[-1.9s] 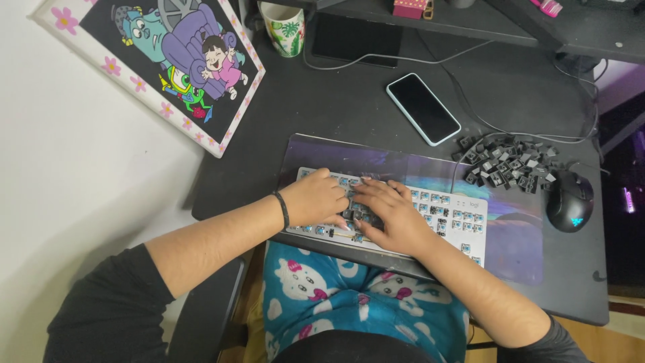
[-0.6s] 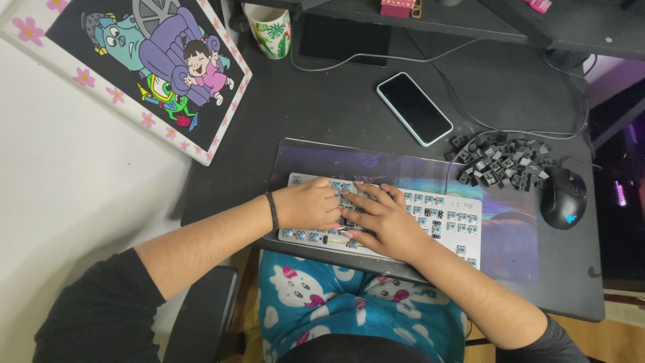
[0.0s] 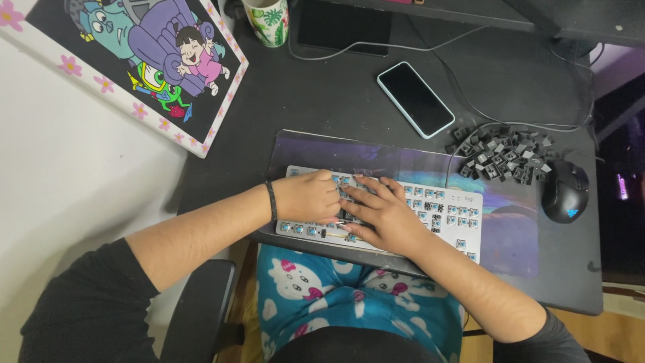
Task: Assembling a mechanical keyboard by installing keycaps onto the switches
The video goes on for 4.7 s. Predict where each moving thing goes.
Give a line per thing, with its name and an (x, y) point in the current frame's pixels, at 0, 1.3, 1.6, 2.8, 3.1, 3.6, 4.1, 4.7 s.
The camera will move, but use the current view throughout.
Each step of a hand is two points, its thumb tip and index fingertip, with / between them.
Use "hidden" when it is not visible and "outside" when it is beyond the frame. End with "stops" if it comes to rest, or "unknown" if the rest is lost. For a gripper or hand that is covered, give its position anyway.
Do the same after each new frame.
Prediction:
left hand: (340, 221)/(326, 205) (366, 201)/(380, 193) (377, 205)/(387, 207) (352, 172)/(352, 184) (342, 180)/(340, 178) (344, 205)/(344, 192) (337, 189)/(340, 183) (326, 178)/(324, 176)
right hand: (345, 227)/(338, 202) (364, 220)/(377, 187) (371, 219)/(378, 195) (509, 143)/(521, 137) (459, 155)/(464, 155) (355, 222)/(358, 204) (340, 222)/(352, 204) (339, 213)/(354, 208)

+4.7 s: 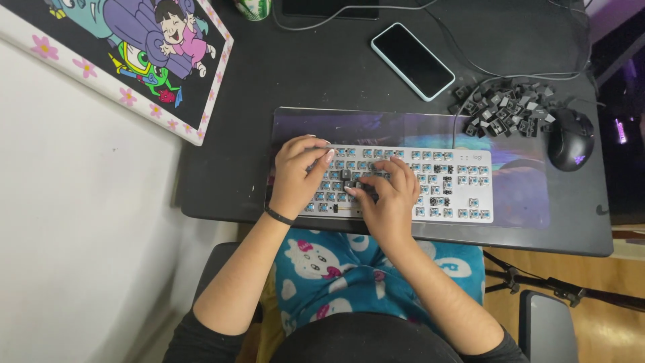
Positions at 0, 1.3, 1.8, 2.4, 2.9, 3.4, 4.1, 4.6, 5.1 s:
black keycap: (358, 186) (380, 173) hidden hidden hidden hidden hidden hidden hidden
right hand: (349, 189)/(364, 182) (377, 175)/(387, 173) (518, 98)/(524, 99) (513, 90)/(513, 90) (334, 182)/(345, 164) (337, 175)/(345, 169) (342, 163)/(351, 166) (331, 183)/(347, 166) (337, 170)/(347, 169)

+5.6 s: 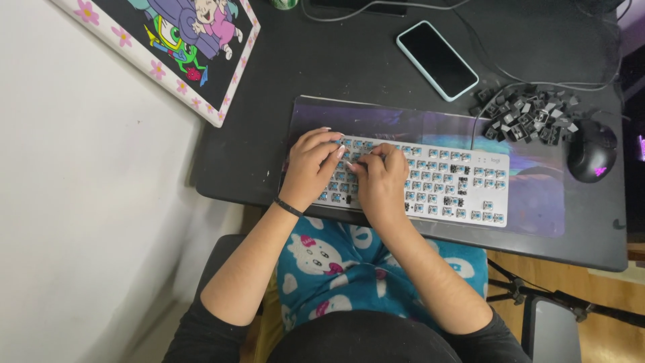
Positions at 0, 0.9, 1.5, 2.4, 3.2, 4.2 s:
black keycap: (361, 163) (556, 111) hidden hidden hidden hidden
left hand: (345, 149)/(342, 150) (339, 149)/(341, 146) (332, 137)/(336, 132) stops
right hand: (351, 164)/(365, 162) (538, 91)/(547, 95) (527, 99)/(539, 91) (356, 188)/(358, 173) stops

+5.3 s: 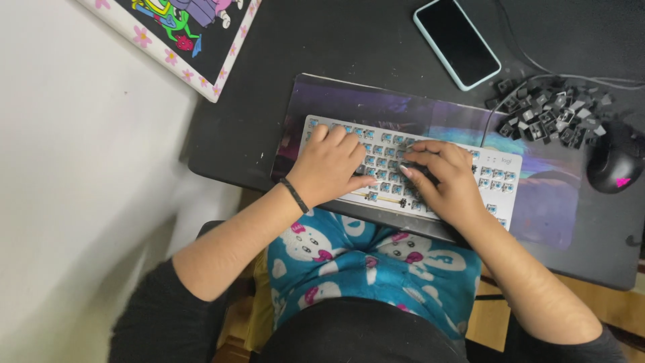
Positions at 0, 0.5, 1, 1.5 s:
left hand: (379, 181)/(353, 156) (379, 177)/(358, 160) (371, 167)/(358, 159) (402, 151)/(397, 145)
right hand: (403, 171)/(404, 155) (403, 175)/(404, 165) (401, 176)/(403, 163) (405, 182)/(428, 140)

